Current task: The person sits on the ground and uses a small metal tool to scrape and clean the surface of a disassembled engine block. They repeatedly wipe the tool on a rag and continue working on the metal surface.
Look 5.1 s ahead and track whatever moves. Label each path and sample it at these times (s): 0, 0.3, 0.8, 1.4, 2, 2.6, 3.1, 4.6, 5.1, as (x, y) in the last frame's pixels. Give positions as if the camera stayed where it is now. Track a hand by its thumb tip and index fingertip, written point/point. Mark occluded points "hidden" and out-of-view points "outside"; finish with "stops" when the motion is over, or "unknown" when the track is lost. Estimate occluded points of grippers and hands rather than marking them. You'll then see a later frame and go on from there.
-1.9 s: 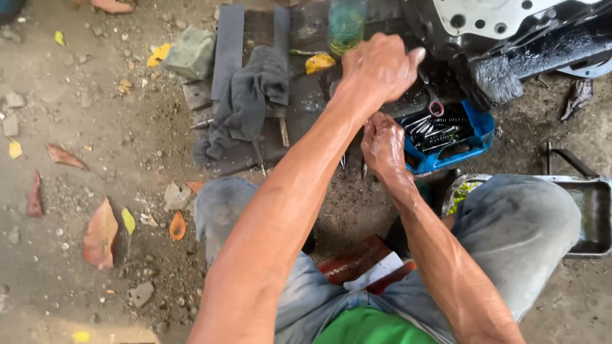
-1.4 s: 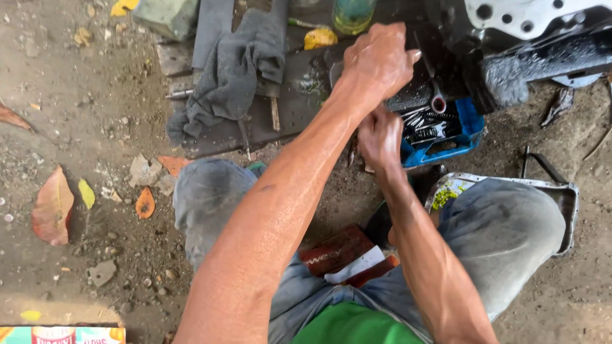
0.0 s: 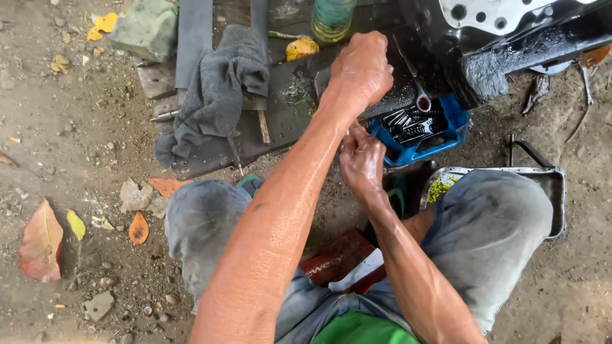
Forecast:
left hand: (384, 74)/(377, 75) (381, 71)/(374, 70) (380, 89)/(386, 76) (394, 84)/(392, 79) (397, 85)/(390, 72) (399, 91)/(391, 77) (395, 84)/(388, 72) (390, 89)/(387, 76) (397, 91)/(395, 78)
right hand: (351, 134)/(348, 127) (350, 143)/(345, 125) (366, 140)/(367, 120) (362, 133)/(357, 130) (377, 127)/(368, 133) (378, 135)/(368, 125) (370, 127)/(364, 115) (363, 139)/(361, 123) (357, 138)/(357, 124)

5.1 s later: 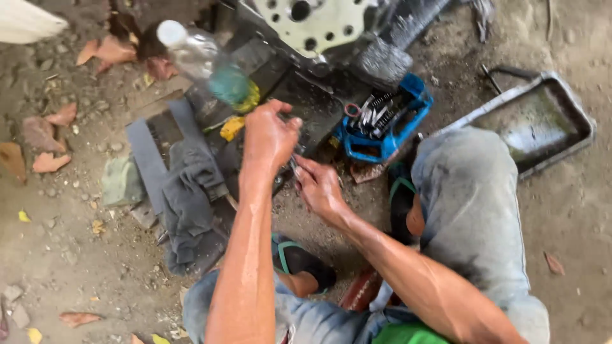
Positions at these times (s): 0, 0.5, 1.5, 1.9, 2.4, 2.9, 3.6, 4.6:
left hand: (297, 124)/(291, 114) (294, 127)/(289, 117) (293, 125)/(286, 114) (287, 119)/(281, 108) (287, 124)/(281, 113) (290, 129)/(286, 127) (288, 134)/(284, 131) (275, 154)/(270, 145)
right hand: (300, 170)/(296, 157) (296, 173)/(290, 161) (298, 170)/(287, 154) (301, 170)/(295, 162) (295, 166)/(293, 169) (297, 177)/(290, 174) (299, 172)/(298, 173) (320, 155)/(319, 155)

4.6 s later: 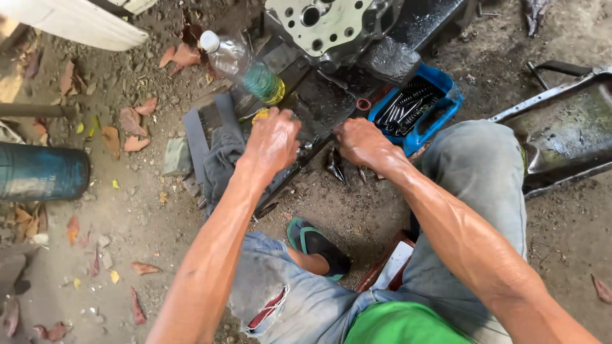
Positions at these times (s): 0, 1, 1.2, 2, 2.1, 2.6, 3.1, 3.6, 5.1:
left hand: (296, 140)/(292, 132) (302, 116)/(294, 124) (309, 99)/(304, 113) (306, 116)/(309, 110) (304, 117)/(308, 110) (308, 116)/(310, 113) (301, 113)/(306, 108) (303, 111)/(305, 110) (309, 115)/(312, 113)
right hand: (340, 144)/(340, 145) (333, 139)/(328, 141) (321, 149)/(311, 141) (302, 150)/(304, 148) (299, 152)/(302, 157) (302, 149)/(310, 153) (308, 147)/(308, 146) (300, 153)/(308, 159) (299, 159)/(305, 171)

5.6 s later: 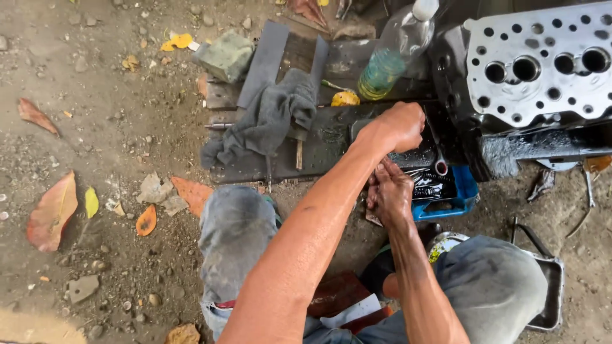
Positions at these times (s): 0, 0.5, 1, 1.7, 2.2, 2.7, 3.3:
small dark metal part: hidden hidden hidden (411, 139) (405, 141) (392, 149) (376, 158)
left hand: (413, 145)/(416, 143) (409, 148)/(412, 145) (411, 152)/(414, 148) (415, 152)/(417, 144) (410, 158)/(409, 150) (442, 126)/(413, 130) (380, 166)/(385, 154)
right hand: (383, 166)/(381, 159) (380, 167)/(377, 162) (377, 169)/(373, 166) (387, 189)/(387, 167) (378, 179)/(369, 175) (418, 171)/(413, 151) (409, 168)/(407, 149)

